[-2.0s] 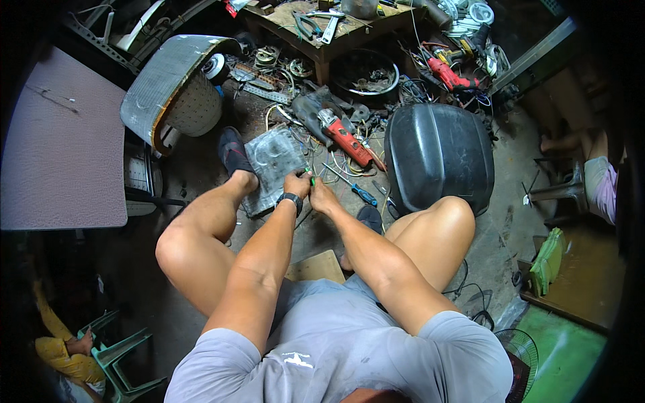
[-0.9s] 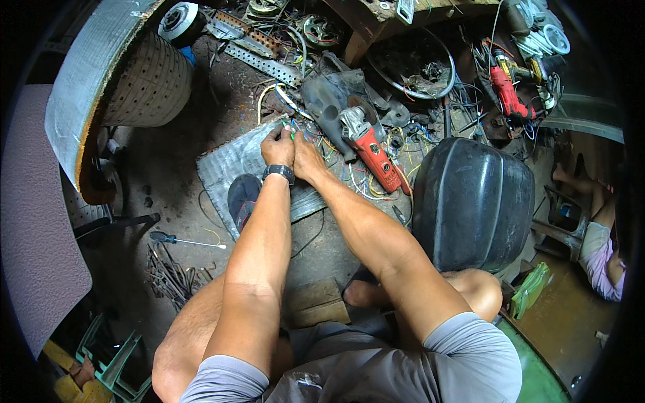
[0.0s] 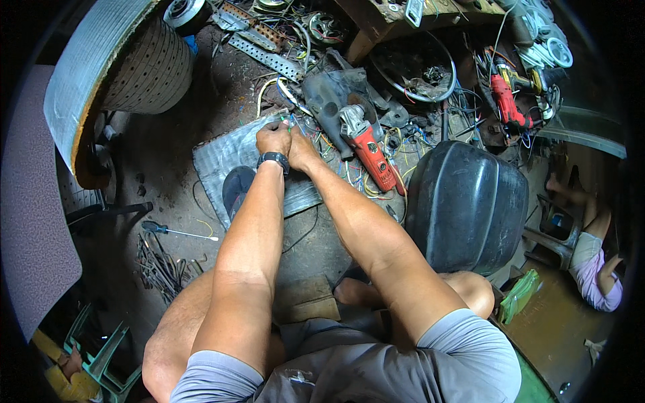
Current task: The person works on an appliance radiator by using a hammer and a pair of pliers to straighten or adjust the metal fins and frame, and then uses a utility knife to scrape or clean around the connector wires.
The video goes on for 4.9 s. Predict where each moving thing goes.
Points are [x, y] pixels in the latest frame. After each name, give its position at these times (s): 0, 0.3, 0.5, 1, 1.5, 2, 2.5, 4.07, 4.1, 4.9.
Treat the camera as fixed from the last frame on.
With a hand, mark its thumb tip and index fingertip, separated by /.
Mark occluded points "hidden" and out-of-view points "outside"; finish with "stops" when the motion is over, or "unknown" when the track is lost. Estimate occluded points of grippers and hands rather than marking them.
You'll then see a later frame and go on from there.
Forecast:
green utility knife: [288, 128] [290, 129] [291, 128] [293, 128] [293, 132] [293, 135] [297, 138] [299, 149] stops
left hand: [285, 121]/[279, 126] [286, 122]/[281, 127] [286, 122]/[282, 126] [288, 124]/[284, 129] [290, 128]/[285, 134] [289, 129]/[283, 135] [291, 135]/[286, 138] [294, 144]/[290, 149] stops
right hand: [283, 146]/[294, 134] [285, 146]/[294, 133] [284, 147]/[295, 133] [287, 147]/[297, 134] [288, 154]/[297, 139] [283, 154]/[297, 140] [286, 157]/[298, 146] [289, 169]/[301, 156] stops

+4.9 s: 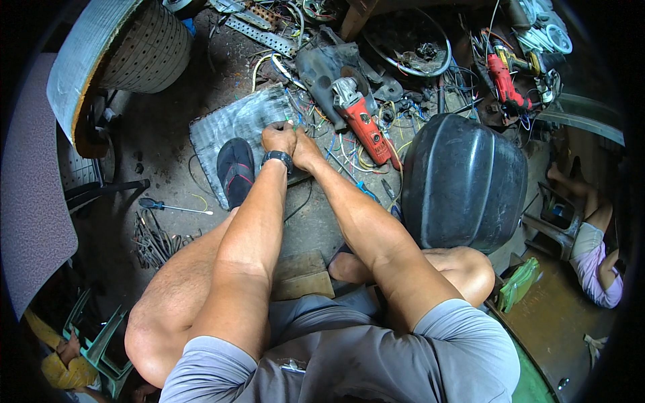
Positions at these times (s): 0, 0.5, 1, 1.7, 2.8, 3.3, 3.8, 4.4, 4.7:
green utility knife: [294, 126] [294, 129] [298, 134] [299, 143] [305, 155] [307, 162] [309, 169] [310, 173] [312, 174]
left hand: [290, 121]/[284, 126] [290, 124]/[285, 128] [294, 129]/[290, 133] [296, 138]/[290, 141] [300, 150]/[294, 155] [303, 156]/[297, 160] [305, 163]/[299, 166] stops
right hand: [284, 146]/[298, 133] [283, 149]/[297, 136] [287, 155]/[300, 142] [290, 162]/[303, 150] [293, 175]/[305, 164] [295, 178]/[306, 167] [297, 187]/[311, 174] [300, 191]/[313, 176] [303, 192]/[315, 178]

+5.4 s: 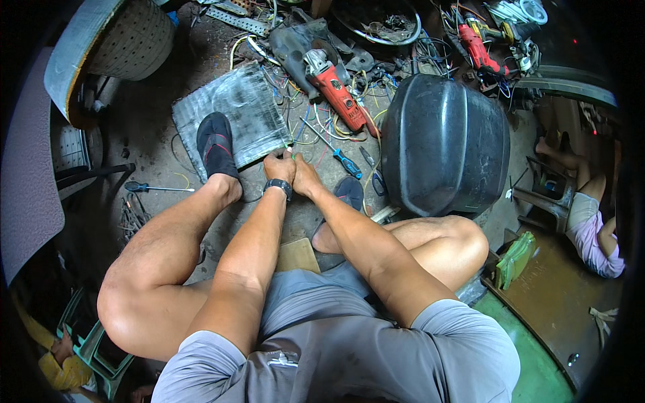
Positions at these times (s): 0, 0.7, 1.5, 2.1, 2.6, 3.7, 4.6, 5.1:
green utility knife: [293, 155] [298, 164] [296, 155] [243, 133] [249, 137] [220, 158] [55, 123] [52, 107]
left hand: [289, 149]/[285, 152] [294, 157]/[289, 159] [289, 143]/[289, 141] [204, 110]/[205, 76] [197, 92]/[215, 55] [138, 104]/[189, 87] [33, 99]/[73, 53] [49, 87]/[79, 53]
right hand: [289, 172]/[297, 162] [294, 179]/[301, 168] [291, 160]/[293, 164] [245, 149]/[232, 153] [258, 156]/[230, 172] [231, 169]/[218, 181] [310, 163]/[319, 153] [329, 92]/[340, 90]

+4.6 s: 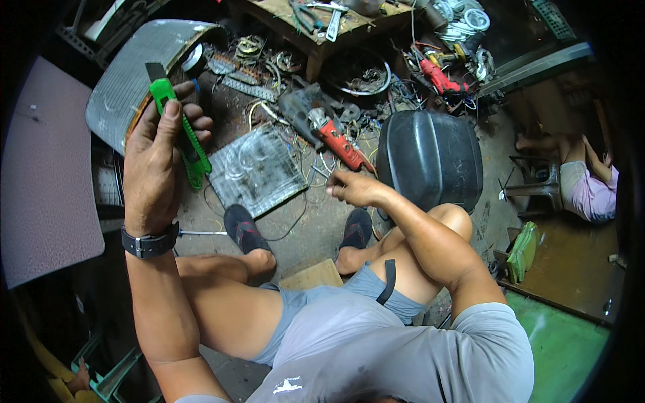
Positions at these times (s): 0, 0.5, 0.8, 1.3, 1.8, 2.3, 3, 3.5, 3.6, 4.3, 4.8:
green utility knife: [178, 126] [167, 117] [172, 120] [197, 114] [190, 110] [220, 108] [258, 120] [262, 114] [266, 111] [275, 98] [264, 104]
teal-handled pliers: [304, 14] [304, 14] [304, 14] [304, 14] outside outside [317, 92] [321, 82] [323, 80] [325, 77] [324, 84]
left hand: [174, 100]/[189, 87] [176, 101]/[186, 89] [187, 106]/[194, 95] [198, 101]/[205, 95] [199, 102]/[209, 80] [224, 92]/[239, 82] [260, 110]/[267, 91] [268, 108]/[277, 96] [270, 106]/[278, 94] [272, 114]/[286, 109] [264, 105]/[274, 123]
right hand: [327, 190]/[332, 185] [332, 137]/[340, 135] [305, 48]/[314, 34] [304, 24]/[311, 17] outside [344, 20]/[345, 11] [321, 128]/[320, 113] [323, 115]/[323, 108] [326, 115]/[326, 109] [330, 114]/[327, 100] [333, 121]/[332, 108]

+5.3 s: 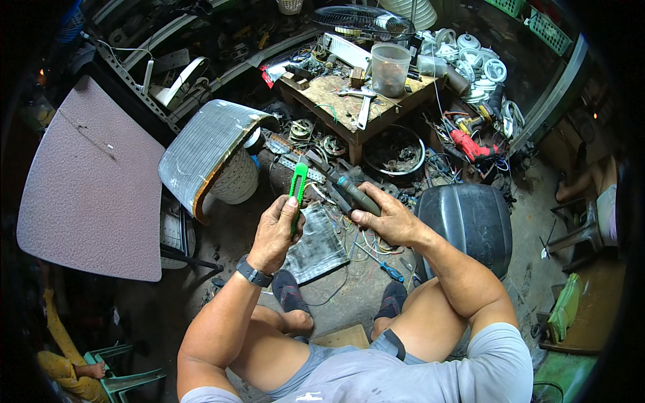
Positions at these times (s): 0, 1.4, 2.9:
green utility knife: [296, 194] [302, 196] [266, 178]
teal-handled pliers: [342, 184] [344, 198] [337, 203]
left hand: [296, 197]/[305, 209] [302, 199]/[310, 212] [291, 185]/[286, 183]
right hand: [351, 216]/[355, 205] [350, 229]/[352, 210] [348, 240]/[343, 223]

